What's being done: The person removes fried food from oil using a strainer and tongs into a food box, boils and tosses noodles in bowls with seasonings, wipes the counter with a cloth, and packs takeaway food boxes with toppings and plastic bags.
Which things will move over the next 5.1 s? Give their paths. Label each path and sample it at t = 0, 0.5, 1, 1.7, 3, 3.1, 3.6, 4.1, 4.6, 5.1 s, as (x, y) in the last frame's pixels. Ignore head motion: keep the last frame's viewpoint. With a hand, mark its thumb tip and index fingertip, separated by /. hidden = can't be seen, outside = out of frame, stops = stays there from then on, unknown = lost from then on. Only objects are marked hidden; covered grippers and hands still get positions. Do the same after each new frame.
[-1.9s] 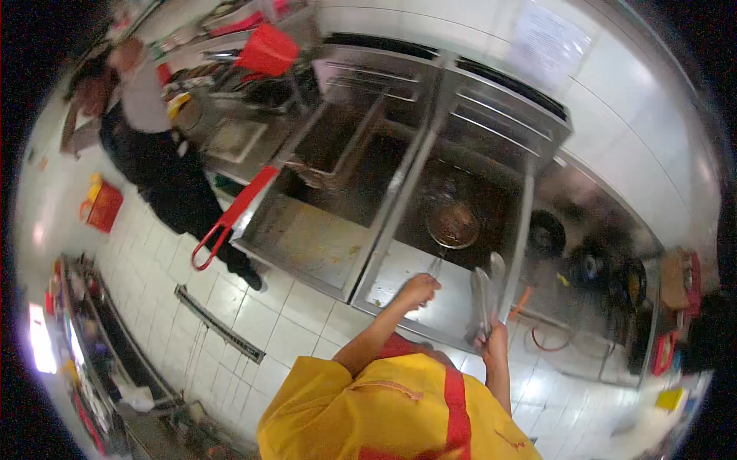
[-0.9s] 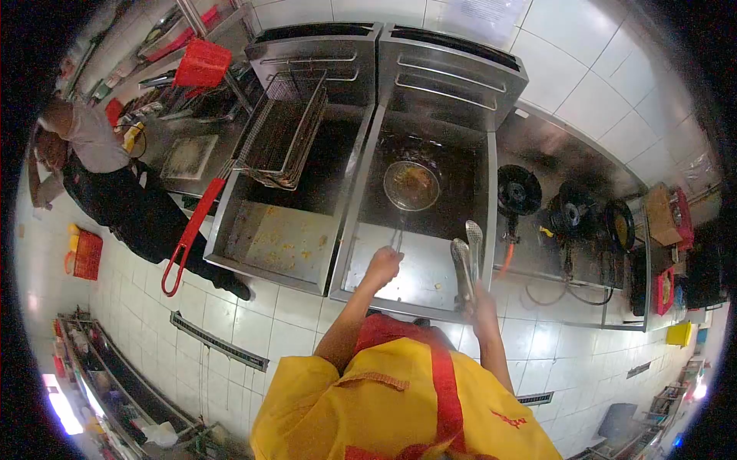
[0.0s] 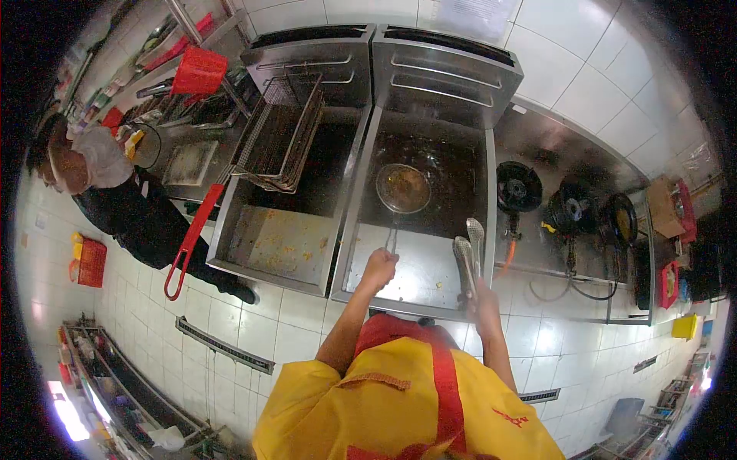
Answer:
long-handled metal strainer: (403, 191) (411, 194) (412, 196) (412, 200) (414, 202) (414, 202) (407, 197) stops
piece of fried chicken: (403, 184) (415, 186) (417, 189) (418, 195) (420, 197) (420, 196) (411, 190) (409, 195) (407, 192) (413, 190)
left hand: (399, 257)/(393, 263) (401, 259)/(394, 264) (398, 258)/(393, 265) (399, 258)/(390, 269) (402, 261)/(393, 269) (402, 260)/(394, 268) (401, 256)/(394, 269) (399, 261)/(394, 273) (403, 264)/(394, 279) (402, 261)/(398, 271)

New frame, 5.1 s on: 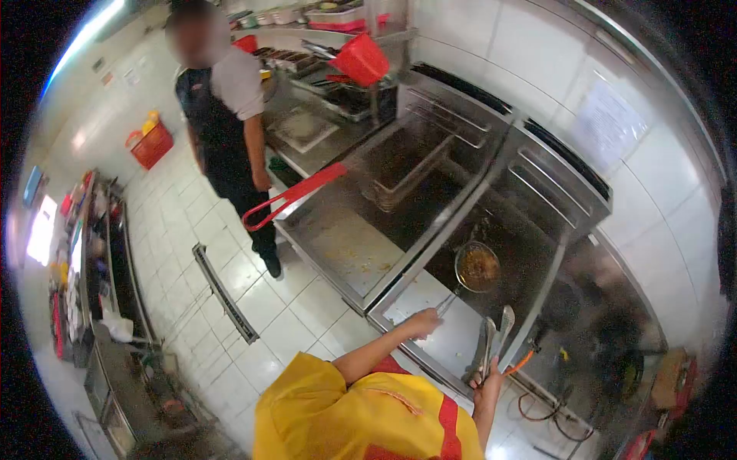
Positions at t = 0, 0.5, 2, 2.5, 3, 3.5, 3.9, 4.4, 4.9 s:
long-handled metal strainer: (476, 269) (485, 271) (488, 275) (485, 274) (485, 274) (482, 270) (496, 247) (520, 239) (498, 261)
piece of fried chicken: (484, 266) (490, 269) (492, 271) (488, 270) (489, 270) (487, 267) (510, 244) (536, 237) (511, 259)
right hand: (499, 357)/(486, 366) (501, 360)/(487, 370) (496, 362)/(483, 373) (495, 363)/(482, 373) (493, 364)/(482, 373) (494, 366)/(482, 375) (491, 366)/(479, 372) (487, 362)/(476, 371) (484, 360)/(472, 368)

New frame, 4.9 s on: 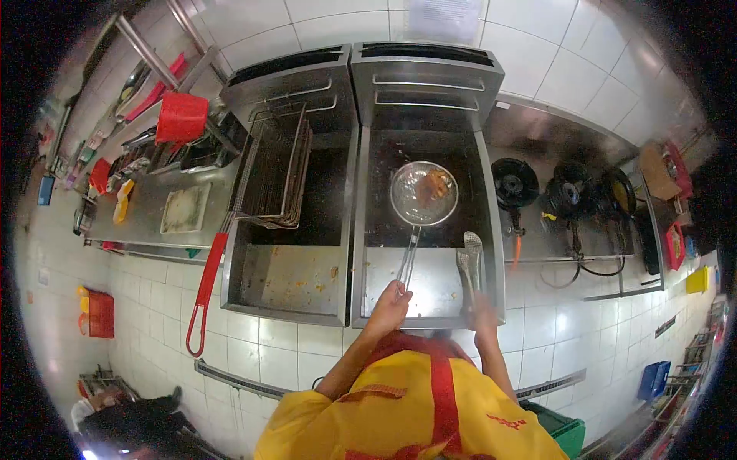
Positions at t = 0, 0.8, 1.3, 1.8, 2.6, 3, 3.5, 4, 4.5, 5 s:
long-handled metal strainer: (423, 197) (416, 231) (409, 224) (424, 207) (424, 230) (416, 279) (394, 297) (304, 289) (196, 285) (127, 218)
plain steel tongs: (471, 273) (322, 158) (278, 190) (278, 190) (278, 190) (278, 190) (278, 190) (278, 190) hidden hidden
piece of fried chicken: (434, 186) (425, 202) (419, 213) (429, 191) (431, 216) (425, 267) (402, 297) (278, 290) (172, 285) (122, 216)
left hand: (410, 293)/(405, 292) (416, 315)/(410, 316) (414, 320)/(408, 322) (439, 306)/(435, 301) (385, 376)/(380, 386) (337, 439)/(341, 444) (267, 377)/(270, 380) (250, 397)/(254, 399) (201, 327)/(204, 328) (184, 325)/(189, 327)
right hand: (478, 291)/(473, 305) (348, 186)/(357, 163) (282, 200)/(283, 176) (429, 271)/(418, 280) (444, 291)/(442, 298) (424, 321)/(422, 332) (396, 345)/(389, 353) (304, 364)/(299, 374) (204, 347)/(203, 349) (133, 268)/(133, 273)

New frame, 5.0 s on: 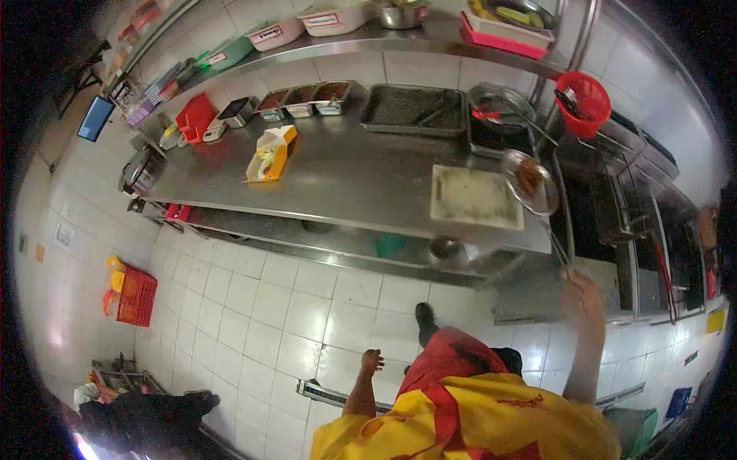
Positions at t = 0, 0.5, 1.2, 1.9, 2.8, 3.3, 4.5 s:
long-handled metal strainer: (531, 185) (421, 73) (432, 78) (432, 77) (425, 99) (444, 117) (444, 118)
piece of fried chicken: (530, 177) (424, 70) (386, 99) stops
left hand: (380, 349)/(380, 350) (354, 346)/(356, 348) (333, 308)/(335, 312) (333, 295)/(334, 295) (353, 140)/(359, 138) (357, 126)/(357, 126) (377, 120)/(377, 116)
right hand: (573, 268)/(569, 276) (435, 129)/(435, 131) (450, 135)/(455, 123) (444, 128)/(440, 132) (454, 116)/(447, 110) (445, 136)/(446, 134) (442, 145)/(445, 148)

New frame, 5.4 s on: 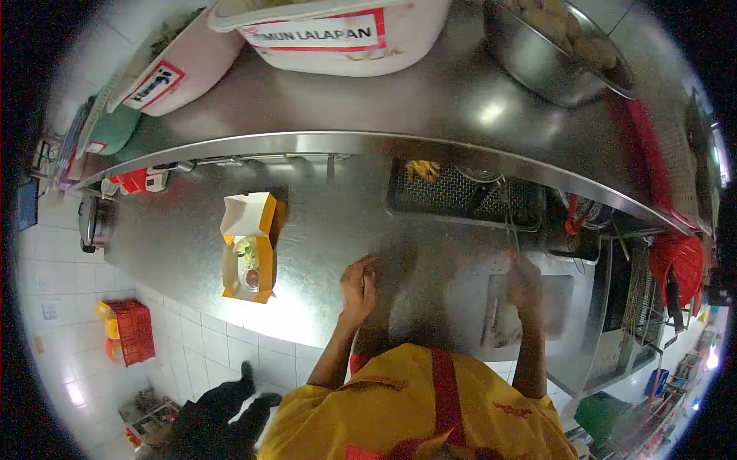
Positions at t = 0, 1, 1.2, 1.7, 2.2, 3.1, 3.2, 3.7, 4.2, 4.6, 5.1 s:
long-handled metal strainer: (486, 176) (491, 157) (514, 164) (548, 196) (505, 164) (475, 157) stops
red-handled tongs: (575, 215) (575, 215) (575, 215) (575, 215) (575, 215) (575, 215) (572, 207) (613, 234) (488, 292) (467, 234) (444, 221)
left hand: (368, 275)/(373, 262) (373, 316)/(383, 303) (392, 311)/(394, 300) (472, 201)/(463, 198) (563, 410)/(588, 397) (424, 307)/(424, 297) (423, 306)/(423, 296) (417, 315)/(415, 306) (427, 291)/(427, 284) (424, 282)/(424, 278) (428, 291)/(425, 285)
right hand: (511, 262)/(507, 253) (525, 268)/(524, 256) (524, 275)/(519, 265) (531, 312)/(526, 306) (512, 272)/(511, 261) (578, 194)/(587, 185) (567, 196)/(578, 190) (615, 241)/(619, 224) (496, 312)/(480, 309) (471, 257)/(481, 244) (444, 238)/(450, 228)

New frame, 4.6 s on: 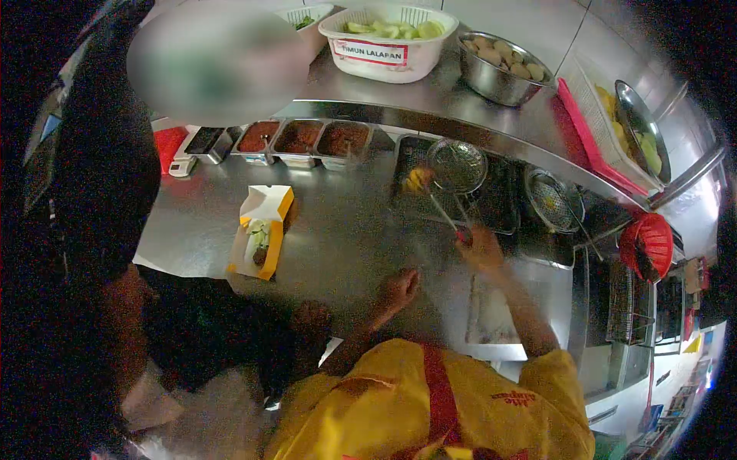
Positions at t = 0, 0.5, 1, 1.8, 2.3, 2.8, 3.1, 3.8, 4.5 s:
red-handled tongs: (451, 219) (433, 211) (442, 210) (456, 194) (455, 200) (459, 191) (456, 206) (451, 205) (449, 216)
right hand: (455, 240)/(464, 234) (433, 228)/(438, 222) (446, 224)/(454, 227) (467, 208)/(471, 208) (464, 210)/(466, 189) (470, 205)/(471, 203) (469, 220)/(473, 207) (465, 214)/(465, 215) (466, 238)/(466, 222)

